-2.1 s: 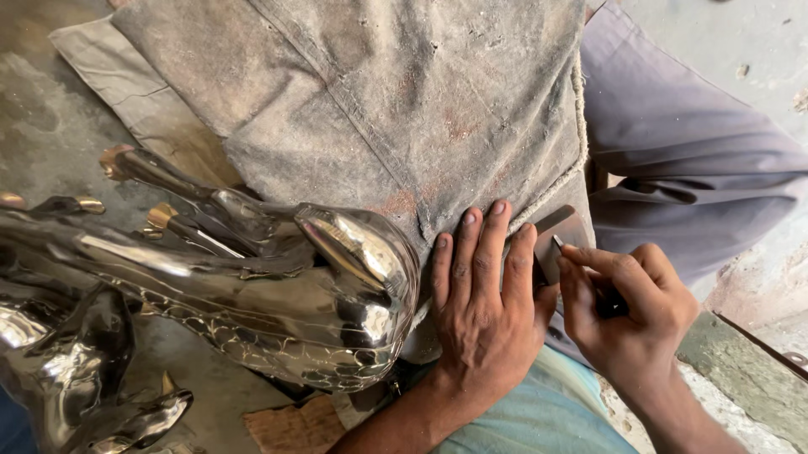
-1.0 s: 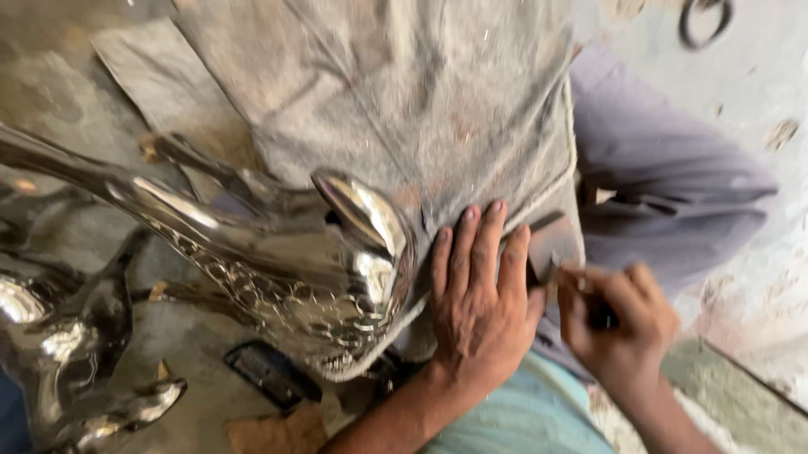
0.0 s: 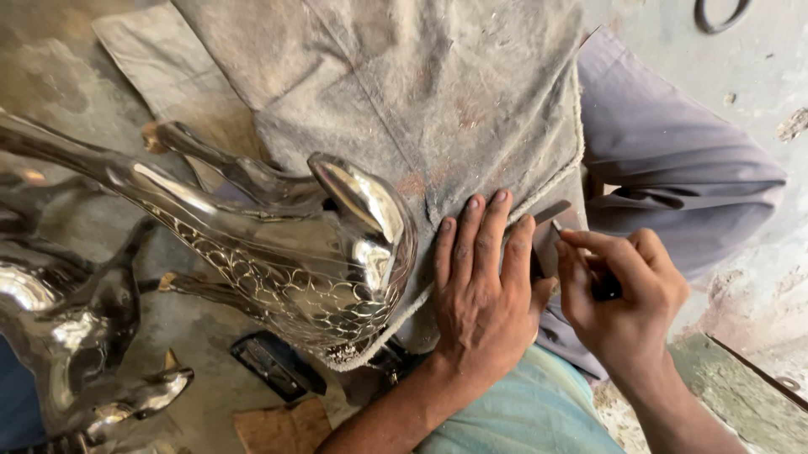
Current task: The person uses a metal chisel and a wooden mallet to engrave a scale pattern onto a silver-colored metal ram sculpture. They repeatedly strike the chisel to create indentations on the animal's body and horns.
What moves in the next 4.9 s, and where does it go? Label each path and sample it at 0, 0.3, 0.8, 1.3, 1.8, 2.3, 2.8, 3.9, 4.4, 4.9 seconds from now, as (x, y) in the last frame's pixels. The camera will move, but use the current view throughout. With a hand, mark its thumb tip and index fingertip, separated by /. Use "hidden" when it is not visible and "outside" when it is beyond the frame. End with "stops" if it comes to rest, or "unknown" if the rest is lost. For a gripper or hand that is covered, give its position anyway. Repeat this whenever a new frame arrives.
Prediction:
small metal chisel: (574, 245) (594, 294) (574, 288) (571, 283) (583, 304) (582, 288) (581, 305) (581, 319) (583, 299) (591, 291)
left hand: (555, 279)/(523, 216) (551, 283)/(523, 213) (550, 276)/(526, 218) (550, 277)/(525, 218) (548, 281)/(526, 221) (548, 266)/(522, 216) (532, 264)/(521, 216) (538, 262)/(525, 214) (528, 261)/(523, 215) (532, 258)/(527, 213)
right hand: (566, 256)/(574, 239) (578, 296)/(594, 271) (571, 295)/(573, 274) (581, 282)/(573, 268) (579, 278)/(572, 262) (572, 279)/(566, 260) (573, 281)/(563, 264) (572, 280)/(562, 264) (575, 275)/(569, 259) (576, 277)/(573, 261)

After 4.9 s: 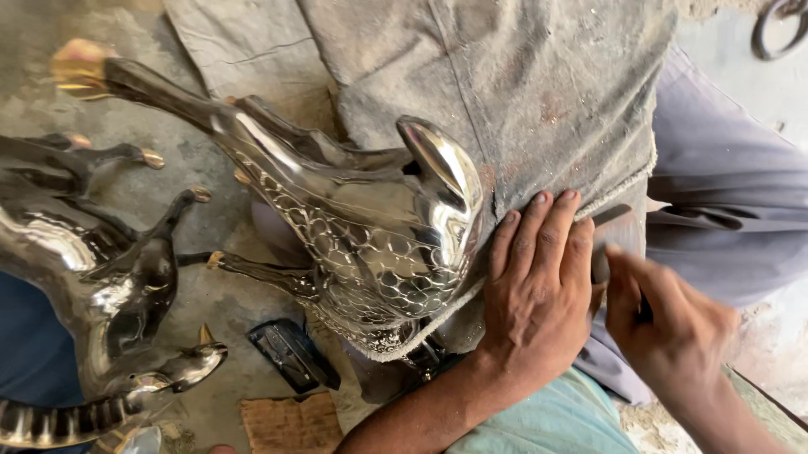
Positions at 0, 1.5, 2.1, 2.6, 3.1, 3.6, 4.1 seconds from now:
small metal chisel: (636, 300) (652, 287) (658, 301) (633, 296) (632, 299) (632, 286) (622, 284)
left hand: (584, 261)/(584, 215) (584, 255)/(587, 211) (608, 290)/(589, 217) stops
right hand: (621, 285)/(619, 269) (635, 271)/(632, 254) (634, 303)/(646, 271) (623, 307)/(646, 277) (627, 301)/(636, 279) (632, 278)/(639, 273) (630, 275)/(634, 268)

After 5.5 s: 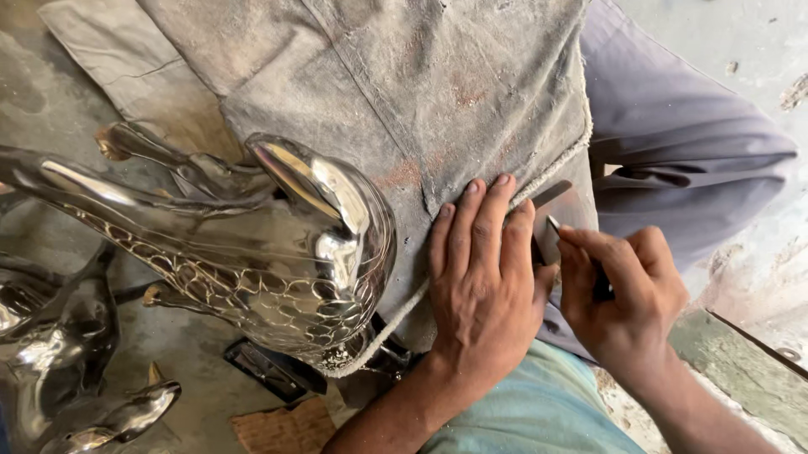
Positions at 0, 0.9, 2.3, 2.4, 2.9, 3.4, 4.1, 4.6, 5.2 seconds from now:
small metal chisel: (567, 238) (572, 238) (575, 258) (568, 231) (574, 262) (549, 264) (580, 302) (573, 293) (512, 413)
left hand: (555, 269)/(524, 202) (556, 266)/(525, 201) (550, 260)/(524, 197) (556, 258)/(525, 196) (559, 261)/(524, 190) (533, 273)/(521, 225) (579, 319)/(583, 302) (587, 331)/(600, 314) (753, 207)/(735, 181)
right hand: (575, 256)/(576, 246) (580, 256)/(584, 248) (577, 251)/(577, 243) (577, 254)/(580, 246) (577, 251)/(579, 243) (550, 288)/(543, 260) (544, 296)/(545, 265) (555, 296)/(559, 272) (498, 412)/(481, 392)

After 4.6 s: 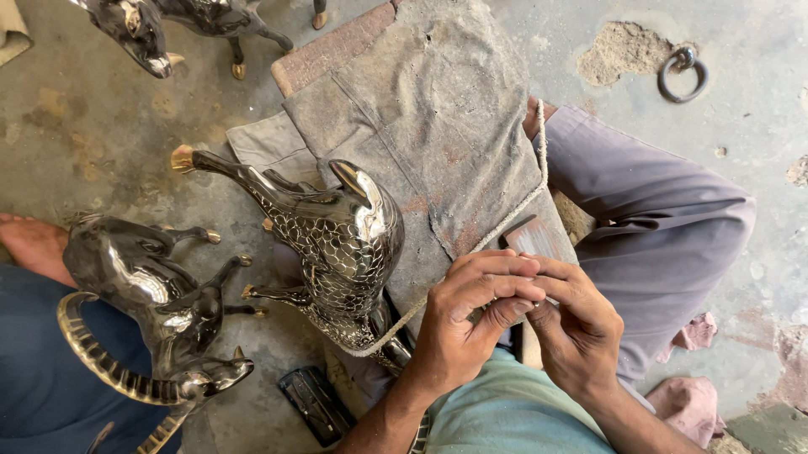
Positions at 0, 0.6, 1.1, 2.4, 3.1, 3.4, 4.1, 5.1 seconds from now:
small metal chisel: (530, 288) (518, 435) (552, 437) hidden (298, 395) (314, 371) (406, 287) (411, 302)
flat wooden mallet: hidden hidden hidden hidden hidden (639, 313) (532, 133) (461, 220)
left hand: (534, 306)/(539, 291) (623, 216)/(615, 203) (704, 144)/(701, 121) outside (325, 404)/(313, 387) (352, 365)/(335, 361) (439, 280)/(404, 266) (433, 283)/(410, 275)
right hand: (527, 299)/(526, 279) (507, 434)/(490, 411) (524, 449)/(533, 426) (634, 411)/(600, 354) (486, 279)/(497, 226) (582, 290)/(594, 273) (592, 173)/(581, 108) (550, 180)/(484, 140)

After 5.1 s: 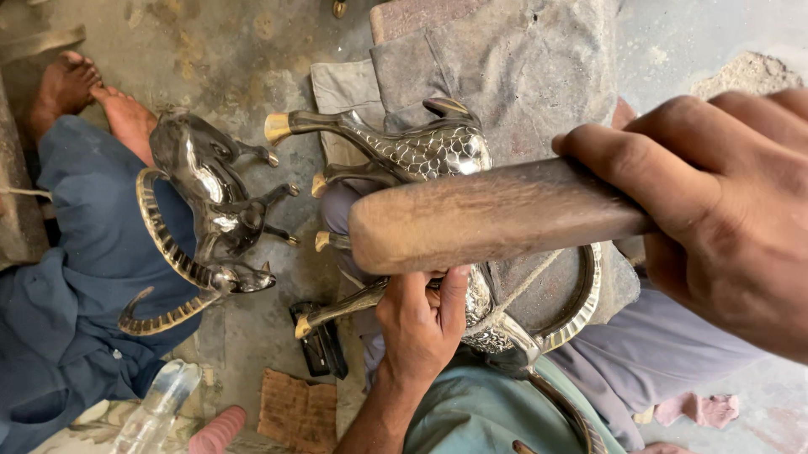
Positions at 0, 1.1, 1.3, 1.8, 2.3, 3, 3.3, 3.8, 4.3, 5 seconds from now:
small metal chisel: (436, 277) (423, 267) (425, 278) (426, 262) (427, 266) (427, 271) (421, 269) (411, 265) (412, 261) (416, 252)
flat wooden mallet: (511, 214) (514, 192) (497, 217) (502, 191) (511, 232) (524, 223) (489, 234) (549, 182) (477, 187) (490, 153)
left hand: (462, 267)/(442, 253) (454, 266)/(435, 260) (455, 263)/(437, 257) (456, 262)/(439, 257) (454, 264)/(439, 259) (451, 268)/(441, 268) (452, 267)/(437, 262) (440, 268)/(418, 249) (442, 262)/(427, 258) (442, 258)/(430, 255)
right hand: (617, 203)/(563, 142) (601, 189)/(553, 128) (622, 192)/(542, 139) (651, 183)/(558, 128) (631, 206)/(556, 152) (631, 216)/(564, 166) (621, 219)/(559, 160) (625, 168)/(586, 128) (612, 173)/(519, 112) (579, 149)/(517, 98)

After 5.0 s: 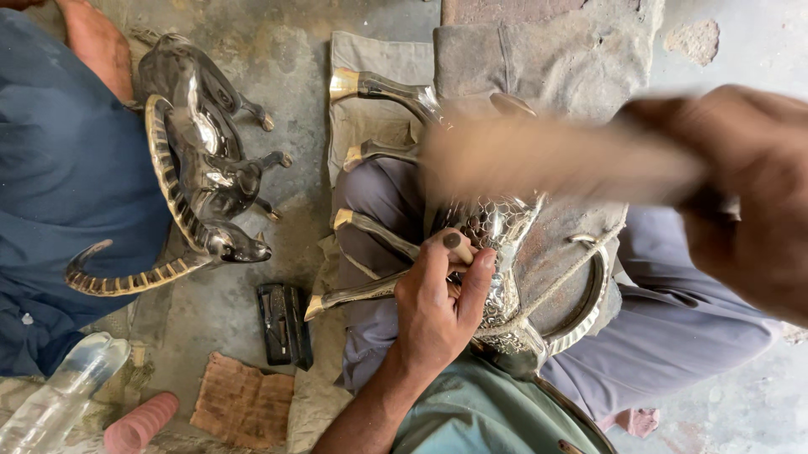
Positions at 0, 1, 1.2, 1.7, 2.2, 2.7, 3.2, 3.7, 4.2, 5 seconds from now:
small metal chisel: (458, 246) (457, 255) (439, 266) (446, 259) (453, 252) (447, 249) (451, 254) (453, 240) (450, 255) (440, 249)
flat wooden mallet: (568, 160) (557, 205) (570, 192) (503, 216) (590, 181) (539, 162) (569, 201) (562, 161) (558, 201) (538, 148)
left hand: (487, 256)/(471, 251) (486, 257)/(470, 254) (474, 260)/(456, 257) (474, 263)/(455, 266) (480, 257)/(461, 239) (476, 255)/(459, 250) (480, 253)/(464, 242) (481, 253)/(465, 250) (478, 250)/(464, 243) (470, 254)/(451, 250)
right hand: (661, 172)/(618, 111) (681, 215)/(625, 158) (662, 178)/(610, 147) (656, 209)/(590, 144) (675, 179)/(634, 135) (655, 198)/(589, 126) (672, 179)/(613, 140) (671, 180)/(628, 125) (694, 200)/(633, 141) (648, 180)/(600, 128)

